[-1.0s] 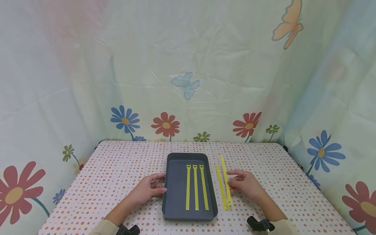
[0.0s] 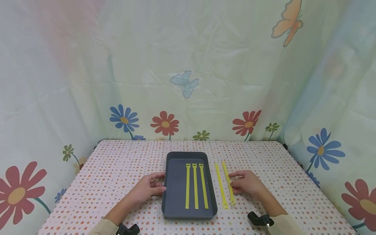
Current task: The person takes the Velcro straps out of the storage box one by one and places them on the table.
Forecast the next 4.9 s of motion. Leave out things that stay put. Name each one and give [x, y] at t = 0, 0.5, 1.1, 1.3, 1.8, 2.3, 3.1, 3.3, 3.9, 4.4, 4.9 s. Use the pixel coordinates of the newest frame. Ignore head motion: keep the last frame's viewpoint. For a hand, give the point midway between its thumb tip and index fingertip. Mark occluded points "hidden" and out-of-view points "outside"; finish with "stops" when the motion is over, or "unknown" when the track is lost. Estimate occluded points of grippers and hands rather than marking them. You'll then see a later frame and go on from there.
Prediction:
yellow Velcro strap: [229, 183] [229, 183] [230, 185] [230, 185] [230, 185] [230, 185] [223, 167] stops
right hand: [237, 181] [238, 182] [238, 182] [238, 182] [238, 182] [239, 183] [231, 174] [226, 171] [214, 170] [206, 172] [199, 172]

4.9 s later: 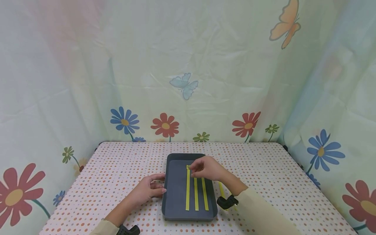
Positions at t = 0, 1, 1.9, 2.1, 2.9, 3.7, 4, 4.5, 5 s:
yellow Velcro strap: [188, 188] [188, 188] [188, 187] [188, 188] [183, 186] [179, 186] [179, 186] [180, 184] [184, 184]
right hand: [199, 174] [195, 182] [195, 184] [195, 184] [191, 184] [188, 184] [187, 184] [189, 184] [192, 184]

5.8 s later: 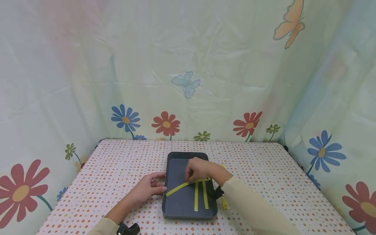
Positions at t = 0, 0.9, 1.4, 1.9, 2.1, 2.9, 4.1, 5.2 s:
yellow Velcro strap: [188, 183] [191, 182] [192, 181] [194, 180] [195, 179] [196, 177] [199, 174] [203, 174]
right hand: [196, 183] [199, 182] [200, 181] [201, 180] [201, 178] [202, 175] [206, 169] [212, 167]

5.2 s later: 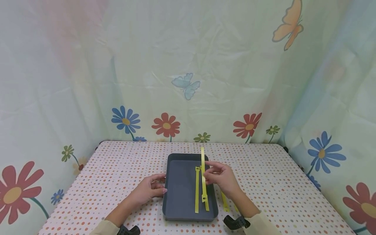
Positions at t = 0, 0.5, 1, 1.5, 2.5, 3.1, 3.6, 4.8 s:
yellow Velcro strap: [203, 175] [211, 177] [219, 179] [226, 180] [236, 181] [238, 184] [239, 185] [240, 187]
right hand: [212, 168] [219, 169] [227, 172] [234, 173] [244, 174] [245, 178] [246, 180] [248, 184]

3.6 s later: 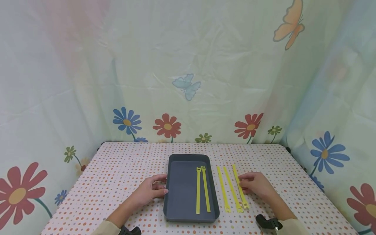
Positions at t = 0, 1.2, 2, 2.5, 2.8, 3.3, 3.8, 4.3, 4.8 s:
yellow Velcro strap: [240, 186] [240, 188] [240, 188] [235, 171] stops
right hand: [247, 181] [249, 184] [250, 185] [247, 182] [242, 179] [232, 177] [225, 175] [217, 174] [209, 175]

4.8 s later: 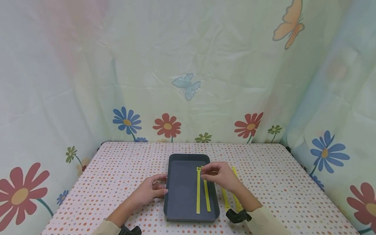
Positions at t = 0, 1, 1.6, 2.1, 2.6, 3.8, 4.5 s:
yellow Velcro strap: [199, 190] [199, 190] [199, 190] [199, 190] [197, 190] [193, 188] [189, 187]
right hand: [209, 174] [204, 182] [204, 186] [205, 187] [205, 186] [203, 186] [198, 186]

